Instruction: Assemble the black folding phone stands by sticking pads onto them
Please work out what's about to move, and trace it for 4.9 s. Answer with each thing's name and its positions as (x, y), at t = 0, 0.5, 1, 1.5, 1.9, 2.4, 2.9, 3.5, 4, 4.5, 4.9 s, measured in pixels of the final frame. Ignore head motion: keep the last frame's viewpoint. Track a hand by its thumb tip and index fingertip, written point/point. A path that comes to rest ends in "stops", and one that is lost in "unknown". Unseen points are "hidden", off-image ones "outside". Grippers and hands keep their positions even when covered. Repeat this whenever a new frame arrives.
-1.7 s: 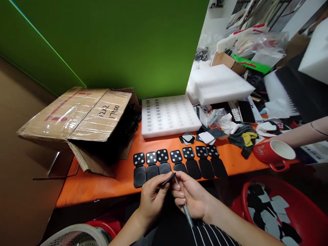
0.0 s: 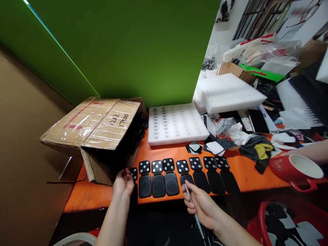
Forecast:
black folding phone stand: hidden (176, 183) (179, 178) (169, 188) (179, 186) (180, 184) (182, 185) (185, 189) (182, 189) (185, 205) (177, 190)
slim silver craft knife: (195, 211) (195, 190) (197, 184) (197, 185) hidden hidden hidden hidden (199, 203) (204, 218) (200, 220)
left hand: (124, 167)/(126, 166) (176, 206)/(174, 209) (169, 183)/(184, 185) (171, 182)/(170, 177) (181, 199)/(181, 180) (181, 198)/(178, 175) (185, 198)/(182, 177) (178, 211)/(183, 183) (183, 195)/(185, 190) (179, 213)/(191, 202) (179, 190)/(176, 185)
right hand: (185, 179)/(183, 190) (184, 168)/(190, 176) (186, 180)/(187, 186) (197, 185)/(189, 184) (182, 185)/(181, 188) (178, 190)/(180, 193) (178, 195)/(182, 198) (186, 190)/(187, 198) (188, 183)/(186, 194) (187, 197)/(190, 207) (186, 194)/(184, 204)

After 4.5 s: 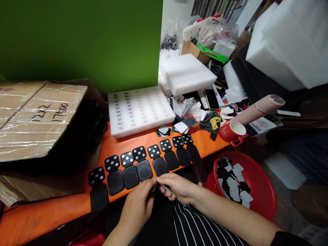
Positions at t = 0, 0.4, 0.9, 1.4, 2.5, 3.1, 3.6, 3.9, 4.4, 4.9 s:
black folding phone stand: (153, 189) (144, 178) (155, 188) (181, 158) (198, 143) (201, 146) stops
black folding phone stand: hidden hidden hidden hidden hidden (99, 151) (133, 183) (133, 158) (142, 168) (152, 169)
slim silver craft knife: (171, 193) (168, 196) (175, 200) (196, 168) (205, 149) (182, 153) (155, 169) (162, 163) (158, 171) (159, 170)
left hand: (150, 197)/(161, 183) (147, 177)/(146, 172) (157, 190)/(162, 181) (179, 162)/(176, 154) (91, 146)/(96, 144) (108, 154)/(108, 150) (124, 164)/(128, 167) (144, 174)/(141, 168) (148, 172)/(150, 164) (153, 180)/(151, 160)
right hand: (156, 181)/(159, 188) (155, 178)/(153, 188) (161, 176)/(162, 185) (192, 164)/(189, 163) (197, 145)/(195, 145) (175, 151)/(172, 152) (150, 170)/(149, 174) (158, 162)/(154, 166) (151, 174)/(157, 179) (156, 164)/(156, 167)

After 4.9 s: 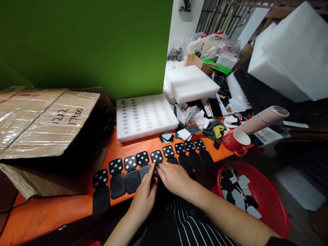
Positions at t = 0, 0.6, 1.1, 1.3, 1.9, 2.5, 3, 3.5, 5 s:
black folding phone stand: (155, 174) (157, 175) (153, 177) (146, 183) (167, 179) (172, 176) (162, 174) (156, 175) (154, 176)
slim silver craft knife: (161, 175) (163, 175) (158, 180) (151, 185) (173, 183) (178, 180) (166, 177) hidden hidden
left hand: (155, 185)/(154, 165) (154, 193)/(156, 169) (148, 195)/(153, 174) (138, 198)/(145, 177) (161, 192)/(168, 174) (168, 187)/(173, 168) (160, 186)/(161, 169) (158, 185)/(159, 171) (159, 187)/(157, 169)
right hand: (158, 169)/(158, 172) (155, 179)/(160, 180) (150, 184)/(154, 185) (142, 189)/(146, 189) (165, 184)/(164, 182) (169, 181)/(171, 182) (159, 181)/(164, 182) (153, 181)/(160, 178) (152, 179)/(156, 186)

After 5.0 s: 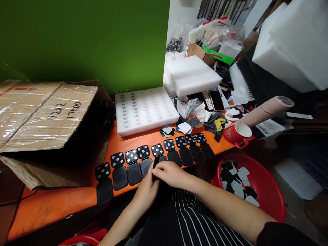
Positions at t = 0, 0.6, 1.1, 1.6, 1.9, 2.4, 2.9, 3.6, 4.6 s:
black folding phone stand: (155, 167) (157, 172) (151, 174) (155, 188) (153, 182) (156, 186) (160, 179) (158, 178) (144, 177)
slim silver craft knife: hidden hidden (169, 177) (174, 192) (172, 189) (175, 196) (188, 192) (196, 183) (192, 178)
left hand: (160, 178)/(158, 161) (154, 187)/(158, 165) (156, 171)/(156, 169) (156, 190)/(163, 178) (157, 182)/(159, 173) (159, 186)/(163, 176) (164, 178)/(161, 172) (162, 175)/(160, 171) (143, 174)/(145, 169)
right hand: (153, 170)/(157, 177) (159, 168)/(162, 176) (159, 159)/(158, 172) (159, 177)/(162, 184) (161, 169)/(161, 180) (162, 181)/(163, 185) (180, 173)/(178, 183) (188, 167)/(189, 173) (157, 168)/(151, 160)

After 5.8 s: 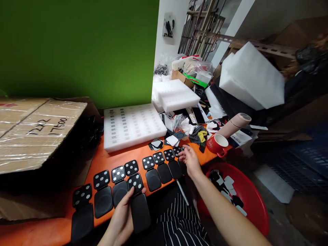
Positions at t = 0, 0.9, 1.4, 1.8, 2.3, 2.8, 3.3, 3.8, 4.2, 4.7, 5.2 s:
black folding phone stand: (138, 201) (149, 203) (149, 202) (148, 201) (148, 200) (148, 200) (147, 201) (145, 198) (145, 196) (142, 193) (148, 190)
small white glue bottle: hidden (181, 151) (155, 169) (153, 169) (152, 169) (152, 169) (153, 174) (159, 165) (160, 158) (157, 154) (155, 152)
left hand: (137, 188)/(145, 189) (152, 196)/(153, 193) (150, 192)/(154, 194) (150, 192)/(154, 195) (150, 191)/(154, 195) (150, 191)/(153, 195) (151, 191)/(153, 196) (150, 198)/(151, 195) (147, 195)/(143, 190) (143, 195)/(141, 188) (148, 191)/(147, 186)
right hand: (184, 147)/(182, 147) (180, 147)/(180, 148) (149, 164)/(150, 169) (148, 166)/(149, 170) (147, 167)/(147, 170) (146, 168)/(147, 171) (147, 174)/(148, 175) (156, 160)/(157, 164) (158, 152)/(158, 155) (154, 150)/(154, 152) (150, 150)/(152, 152)

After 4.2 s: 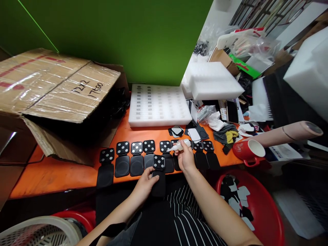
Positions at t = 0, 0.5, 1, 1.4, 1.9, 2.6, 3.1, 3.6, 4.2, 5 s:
black folding phone stand: (159, 176) (157, 172) (163, 171) (163, 171) (163, 170) (163, 170) (164, 170) (164, 165) stops
small white glue bottle: (181, 146) (178, 141) (176, 139) (177, 142) (188, 139) (198, 141) (202, 141) (215, 144) (215, 141) (219, 144)
left hand: (162, 176)/(158, 169) (158, 174)/(156, 167) (164, 173)/(162, 167) (164, 172)/(161, 168) (165, 172)/(162, 168) (164, 172)/(161, 167) (166, 172)/(162, 167) (165, 170)/(160, 161) stops
right hand: (181, 140)/(180, 142) (176, 136)/(175, 138) (172, 136)/(173, 137) (173, 140)/(174, 140) (185, 136)/(184, 137) (197, 136)/(193, 139) (201, 137)/(199, 138) (217, 139)/(210, 141) (214, 136)/(212, 138) (220, 139)/(217, 141)

